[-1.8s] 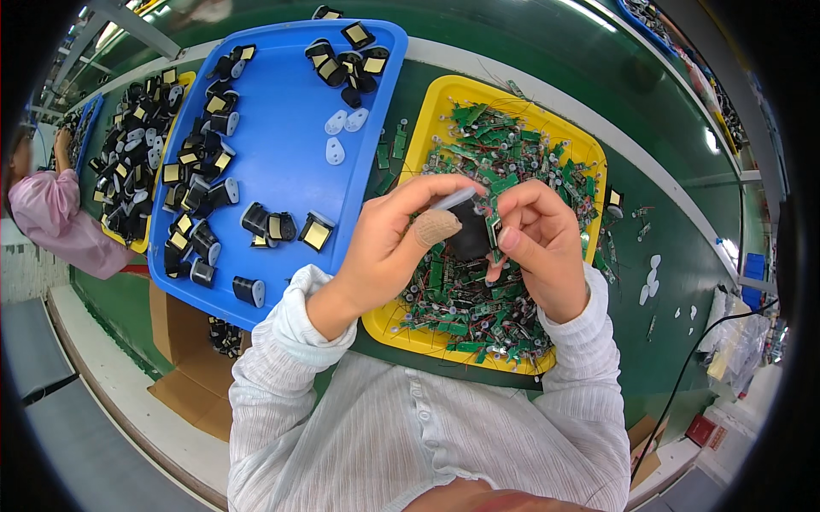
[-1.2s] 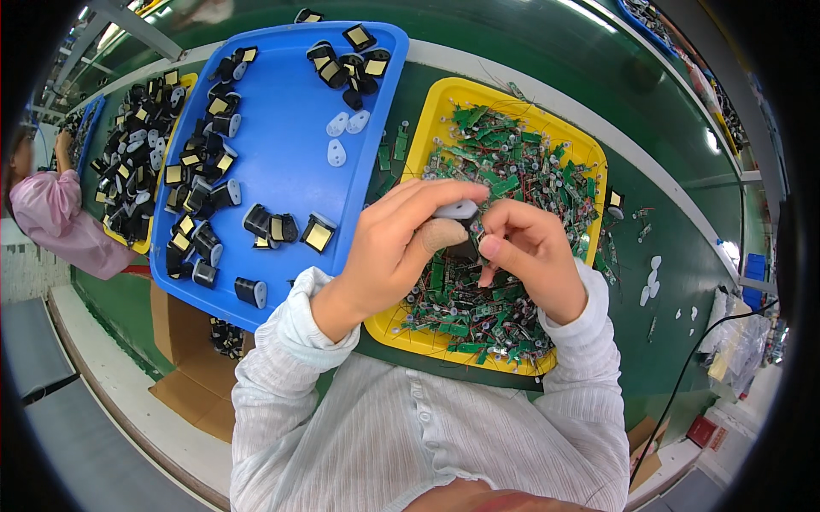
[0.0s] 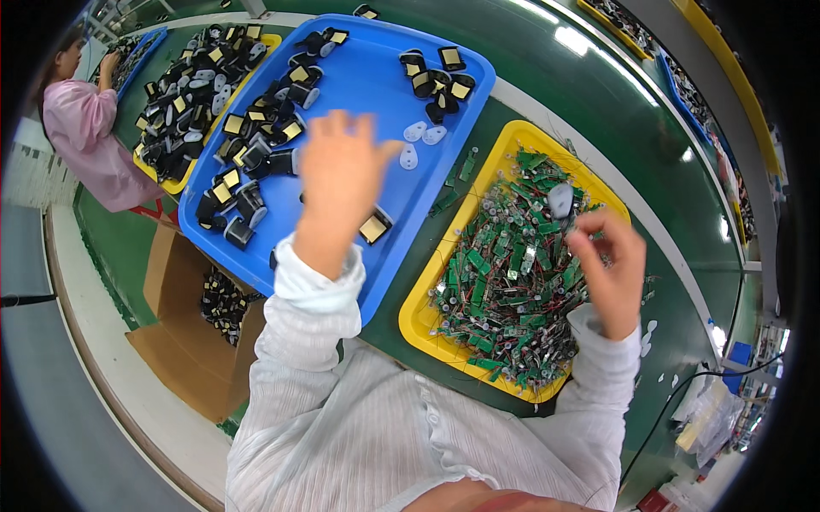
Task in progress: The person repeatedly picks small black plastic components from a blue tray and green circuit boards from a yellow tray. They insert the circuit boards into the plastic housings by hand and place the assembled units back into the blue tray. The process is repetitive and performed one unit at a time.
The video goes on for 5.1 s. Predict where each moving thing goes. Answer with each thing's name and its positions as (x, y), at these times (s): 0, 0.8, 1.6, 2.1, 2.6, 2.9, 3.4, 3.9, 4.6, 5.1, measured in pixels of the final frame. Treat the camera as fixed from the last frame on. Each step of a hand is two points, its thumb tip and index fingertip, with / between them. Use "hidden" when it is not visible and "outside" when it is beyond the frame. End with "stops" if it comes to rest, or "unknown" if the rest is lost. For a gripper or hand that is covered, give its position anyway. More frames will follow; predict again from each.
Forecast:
black plastic housing with grey cap: (564, 207) (474, 22) stops
black plastic housing with grey cap: (284, 161) (378, 118) (520, 199) (536, 226) (535, 221) (532, 222) (532, 217) (516, 190) (541, 226) (543, 231)
green circuit board with wires: hidden hidden (515, 252) (557, 240) (555, 265) (557, 259) (558, 245) (571, 234) (539, 254) (543, 255)
left hand: (392, 151)/(373, 121) (392, 138)/(373, 114) (506, 219)/(509, 197) (519, 251)/(525, 226) (522, 249)/(523, 219) (520, 250)/(522, 218) (517, 246)/(519, 215) (508, 225)/(505, 193) (526, 264)/(529, 231) (525, 272)/(531, 235)
right hand: (572, 236)/(578, 229) (598, 203)/(597, 183) (510, 263)/(529, 246) (549, 249)/(547, 243) (527, 265)/(555, 239) (533, 259)/(540, 232) (545, 244)/(545, 224) (561, 239)/(553, 226) (539, 259)/(551, 248) (540, 260)/(555, 259)

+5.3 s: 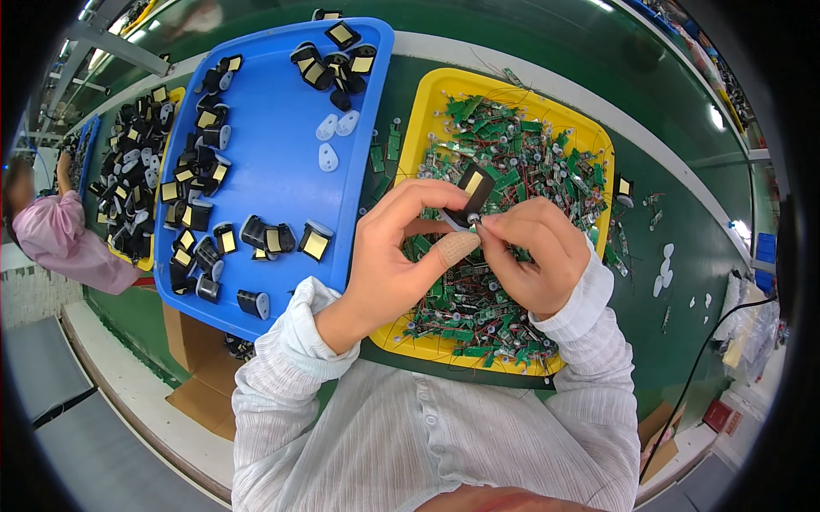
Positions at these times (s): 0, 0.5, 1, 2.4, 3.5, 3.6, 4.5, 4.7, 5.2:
black plastic housing with grey cap: (469, 193) (468, 196) (467, 200) (441, 199) (444, 195) (443, 197) (468, 204) stops
green circuit board with wires: (482, 221) (478, 228) (473, 228) (441, 217) (459, 227) (460, 228) (480, 226) (476, 229) (472, 229)
left hand: (468, 247)/(462, 201) (463, 246)/(460, 208) (459, 240)/(457, 207) (409, 218)/(411, 193) (409, 219)/(397, 156) (411, 212)/(405, 154) (453, 228)/(444, 173) (453, 232)/(446, 176) (449, 238)/(452, 181)
right hand: (483, 229)/(491, 224) (480, 234)/(489, 228) (477, 235)/(484, 227) (447, 231)/(451, 217) (466, 244)/(472, 227) (467, 242)/(473, 225) (482, 234)/(488, 215) (479, 236)/(483, 218) (468, 240)/(479, 240)

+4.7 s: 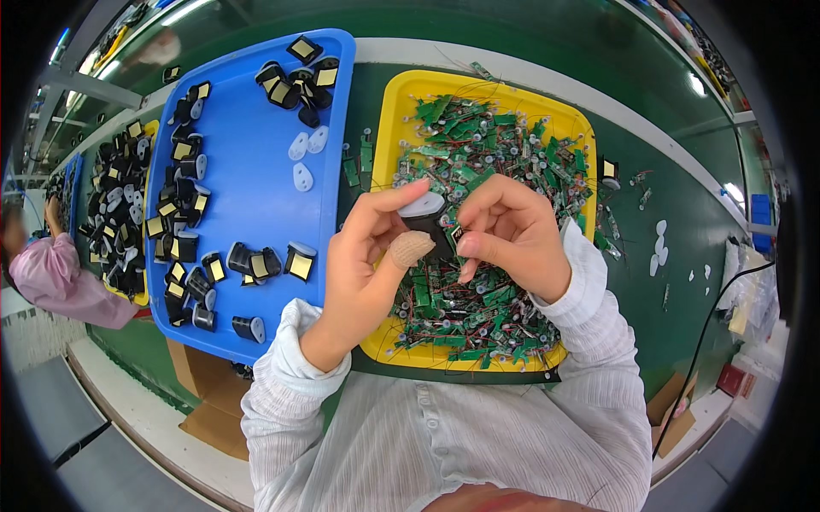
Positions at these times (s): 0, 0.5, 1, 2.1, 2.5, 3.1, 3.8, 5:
black plastic housing with grey cap: (429, 224) (433, 223) (424, 237) (509, 35) (308, 20) stops
black plastic housing with grey cap: (199, 201) (199, 201) (199, 201) (191, 210) (301, 173) (382, 197) (440, 198) (425, 207)
green circuit board with wires: hidden hidden hidden hidden hidden (482, 179) (451, 212) (456, 238)
left hand: (431, 243)/(418, 185) (428, 248)/(425, 190) (420, 242)/(433, 189) (238, 187)/(215, 190) (330, 181)/(313, 146) (413, 214)/(393, 172) (436, 230)/(431, 195) (425, 238)/(420, 212)
right hand: (458, 243)/(461, 224) (447, 248)/(459, 246) (452, 259)/(467, 245) (530, 49)/(532, 41) (495, 187)/(480, 167) (483, 201)/(474, 174) (472, 222)/(448, 190) (447, 255)/(448, 227)

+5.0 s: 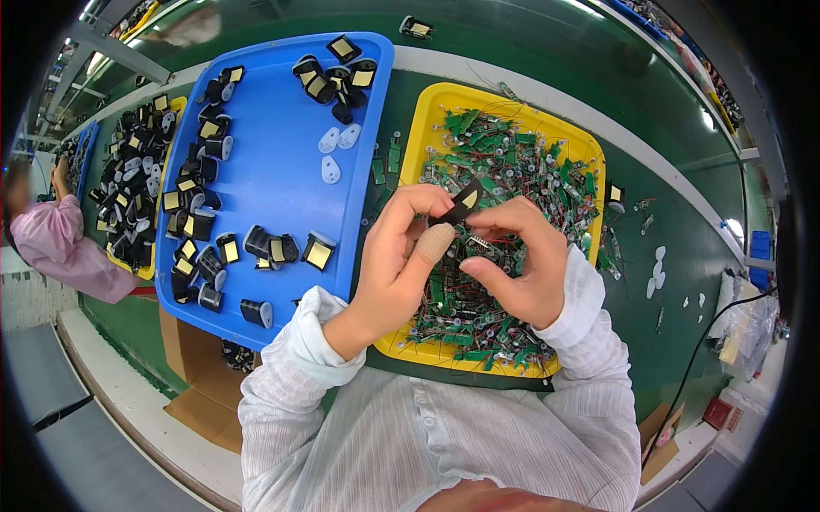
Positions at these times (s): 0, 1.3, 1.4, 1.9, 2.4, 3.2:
black plastic housing with grey cap: (459, 205) (449, 214) (458, 223) (465, 223) (465, 223) (463, 230)
left hand: (449, 236)/(447, 213) (447, 235)/(432, 187) (445, 225)/(440, 187) (448, 226)/(446, 191) stops
right hand: (468, 255)/(472, 228) (476, 251)/(482, 237) (478, 250)/(483, 237) (486, 232)/(489, 234) (486, 233)/(490, 235) (481, 242)/(489, 235)

